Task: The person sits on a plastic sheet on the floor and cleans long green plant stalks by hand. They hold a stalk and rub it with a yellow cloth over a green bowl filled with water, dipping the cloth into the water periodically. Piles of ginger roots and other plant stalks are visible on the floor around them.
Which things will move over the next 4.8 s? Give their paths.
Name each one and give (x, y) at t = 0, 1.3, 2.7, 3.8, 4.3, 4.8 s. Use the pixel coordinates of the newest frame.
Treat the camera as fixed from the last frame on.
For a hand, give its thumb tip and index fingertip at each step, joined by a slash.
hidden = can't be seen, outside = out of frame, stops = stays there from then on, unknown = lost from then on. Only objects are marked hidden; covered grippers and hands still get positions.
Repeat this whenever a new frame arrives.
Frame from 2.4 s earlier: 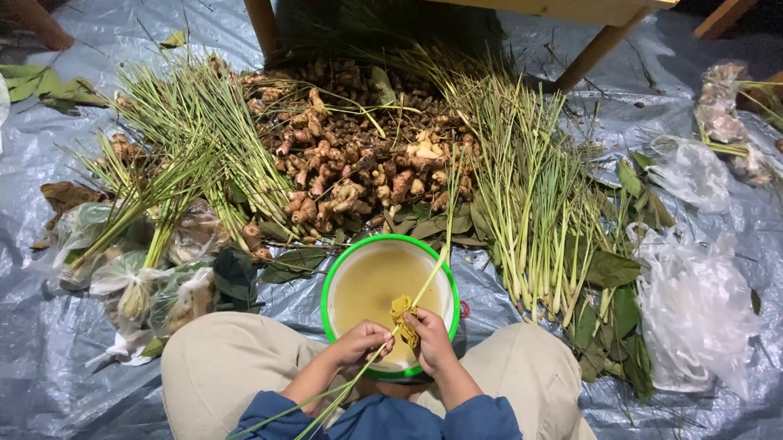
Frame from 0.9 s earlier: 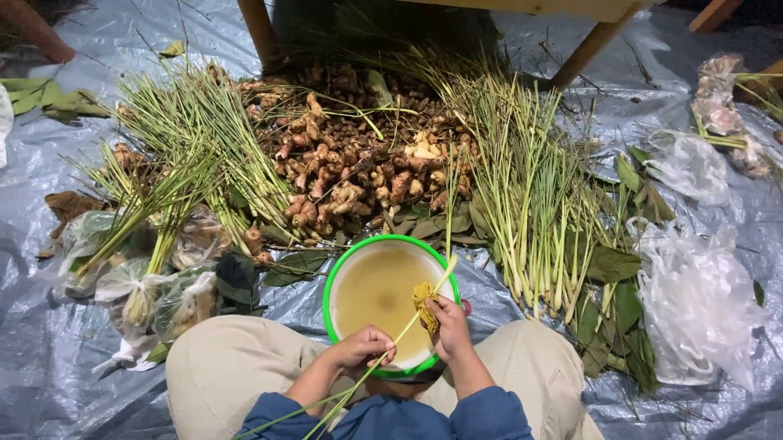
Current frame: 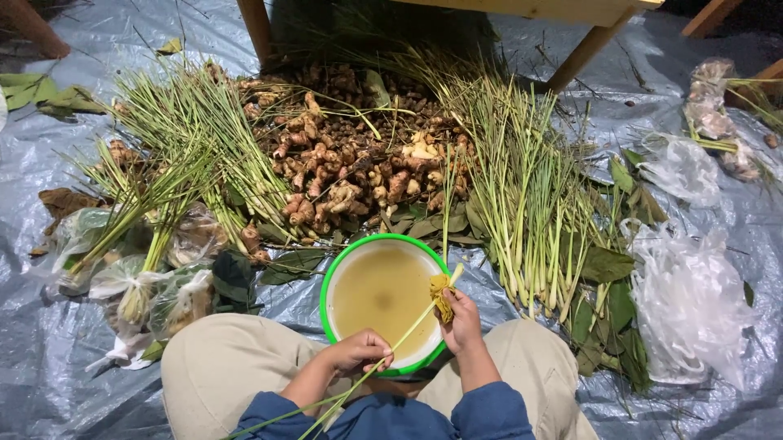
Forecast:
yellow cloth: (442, 298) (457, 290) (464, 290) (414, 303) (393, 318) (411, 310)
left hand: (390, 354)/(385, 367) (391, 361)/(386, 373) (391, 363)/(386, 376) (388, 336)/(384, 345) (385, 329)/(378, 342) (391, 341)/(382, 354)
right hand: (447, 292)/(439, 288) (467, 285)/(457, 283) (474, 282)/(464, 281) (423, 297)/(416, 299) (396, 316)/(392, 319) (417, 304)/(411, 307)

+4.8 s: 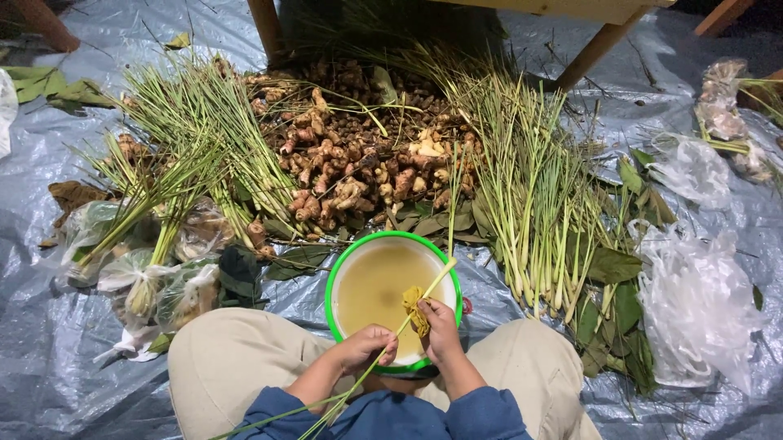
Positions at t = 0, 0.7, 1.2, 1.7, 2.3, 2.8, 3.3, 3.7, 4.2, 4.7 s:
yellow cloth: (416, 308) (438, 302) (448, 299) (454, 296) (463, 293) (469, 294) (490, 285) (431, 299) (388, 318) (399, 315)
left hand: (395, 338)/(386, 351) (396, 350)/(386, 362) (397, 354)/(386, 366) (396, 357)/(386, 368) (398, 357)/(384, 371) (398, 360)/(385, 372) (396, 355)/(384, 370) (387, 331)/(378, 347) (384, 331)/(382, 344) (390, 337)/(383, 351)
right hand: (422, 302)/(416, 305) (445, 293)/(436, 293) (457, 291)/(449, 293) (464, 289)/(457, 289) (476, 286)/(465, 285) (483, 285)/(472, 284) (508, 280)/(491, 275) (444, 291)/(432, 287) (393, 318)/(387, 322) (407, 309)/(398, 310)

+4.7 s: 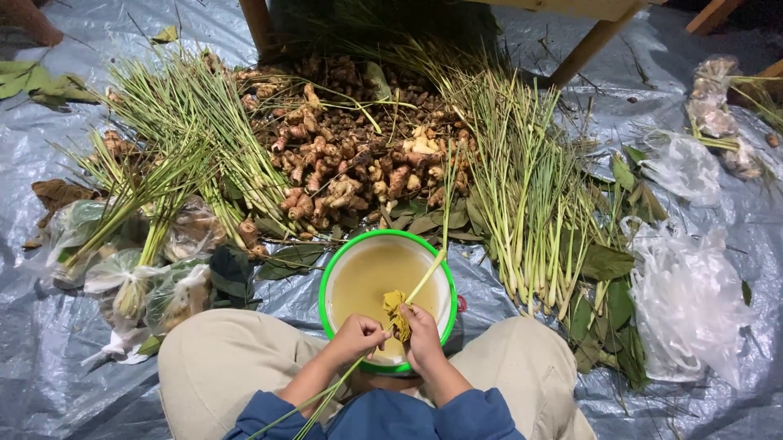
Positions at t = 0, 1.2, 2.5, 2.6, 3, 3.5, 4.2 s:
yellow cloth: (396, 314) (406, 306) (410, 305) (416, 302) (393, 313) (401, 310) (425, 300)
right hand: (404, 308)/(395, 308) (413, 301)/(406, 301) (415, 300)/(409, 299) (421, 297)/(415, 296) (396, 312)/(391, 315) (407, 304)/(399, 306) (432, 292)/(424, 292)

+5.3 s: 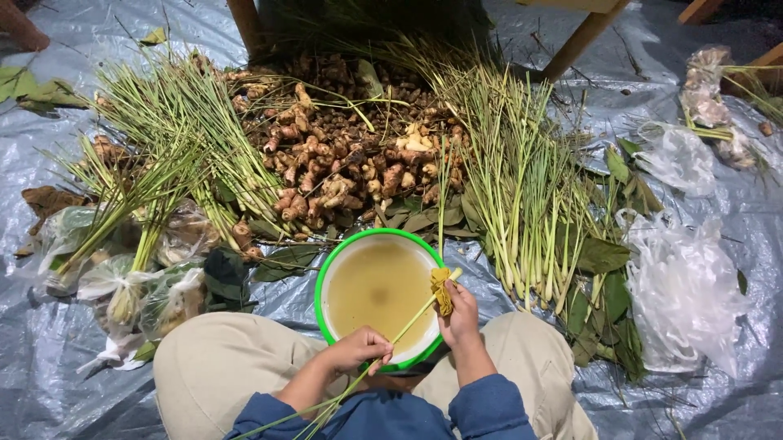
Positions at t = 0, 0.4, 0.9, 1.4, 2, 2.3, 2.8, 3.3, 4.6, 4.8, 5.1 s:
yellow cloth: (442, 290) (447, 288) (451, 287) stops
right hand: (450, 283)/(441, 281) (456, 281)/(447, 279) (462, 279)/(452, 278) (468, 278)/(456, 277) (472, 276)/(460, 277) (476, 276)/(462, 275) (477, 275)/(461, 275) (474, 275)/(463, 273) (463, 276)/(454, 272) (459, 278)/(453, 273) (470, 276)/(458, 271)

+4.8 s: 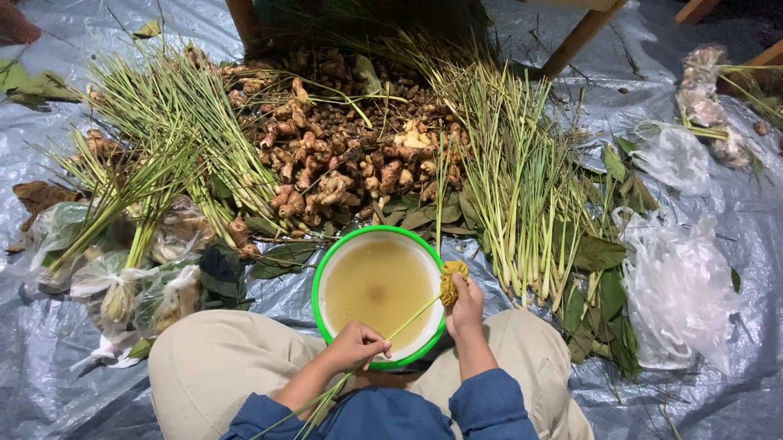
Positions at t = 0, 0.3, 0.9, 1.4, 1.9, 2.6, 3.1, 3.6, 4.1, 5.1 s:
yellow cloth: (451, 281) (454, 283) (395, 302) (382, 317) (393, 314) (415, 300) (424, 296) (432, 295) (437, 291) (447, 287)
left hand: (387, 346)/(386, 359) (388, 349)/(388, 360) (382, 333)/(385, 344) (376, 331)/(371, 347) (383, 333)/(384, 345) (386, 337)/(384, 352) (388, 341)/(385, 356) (388, 345)/(384, 360) (388, 347)/(384, 362) (389, 351)/(383, 367)
right hand: (457, 276)/(451, 271) (468, 274)/(456, 269) (404, 296)/(394, 298) (385, 313)/(380, 318) (397, 304)/(392, 313) (421, 290)/(411, 292) (432, 285)/(421, 288) (440, 282)/(429, 284) (446, 281)/(436, 283) (459, 277)/(446, 278)

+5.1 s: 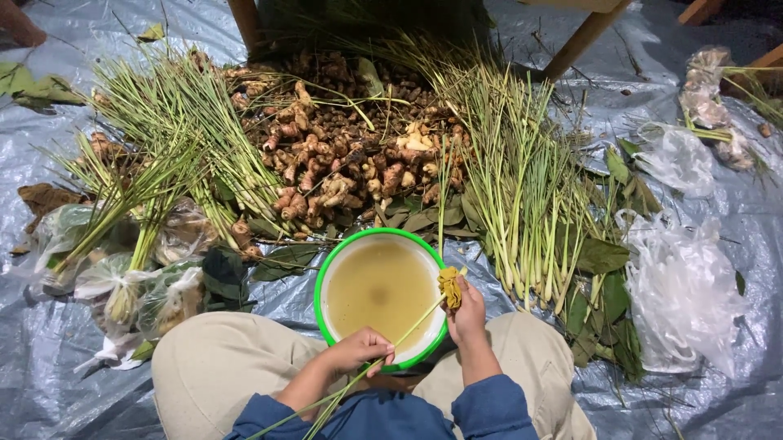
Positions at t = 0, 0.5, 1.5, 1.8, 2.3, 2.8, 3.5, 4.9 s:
long green lemongrass stalk: (377, 361) (377, 363) (379, 364) (354, 327) (358, 234) (440, 149) (423, 127) (454, 159)
yellow cloth: (450, 287) (457, 285) (465, 286) (465, 284) (437, 295) (436, 298) (497, 280) (479, 287)
left hand: (393, 351)/(386, 367) (393, 355)/(385, 370) (393, 358)/(386, 373) (364, 308)/(388, 311) (392, 268)/(397, 258) (453, 239)/(446, 209) (464, 202)/(467, 203) (457, 217)/(447, 220)
right hand: (462, 278)/(449, 279) (470, 275)/(457, 277) (480, 273)/(462, 279) (480, 271)/(463, 278) (444, 276)/(435, 290) (448, 280)/(439, 294) (508, 268)/(503, 290) (484, 273)/(484, 295)

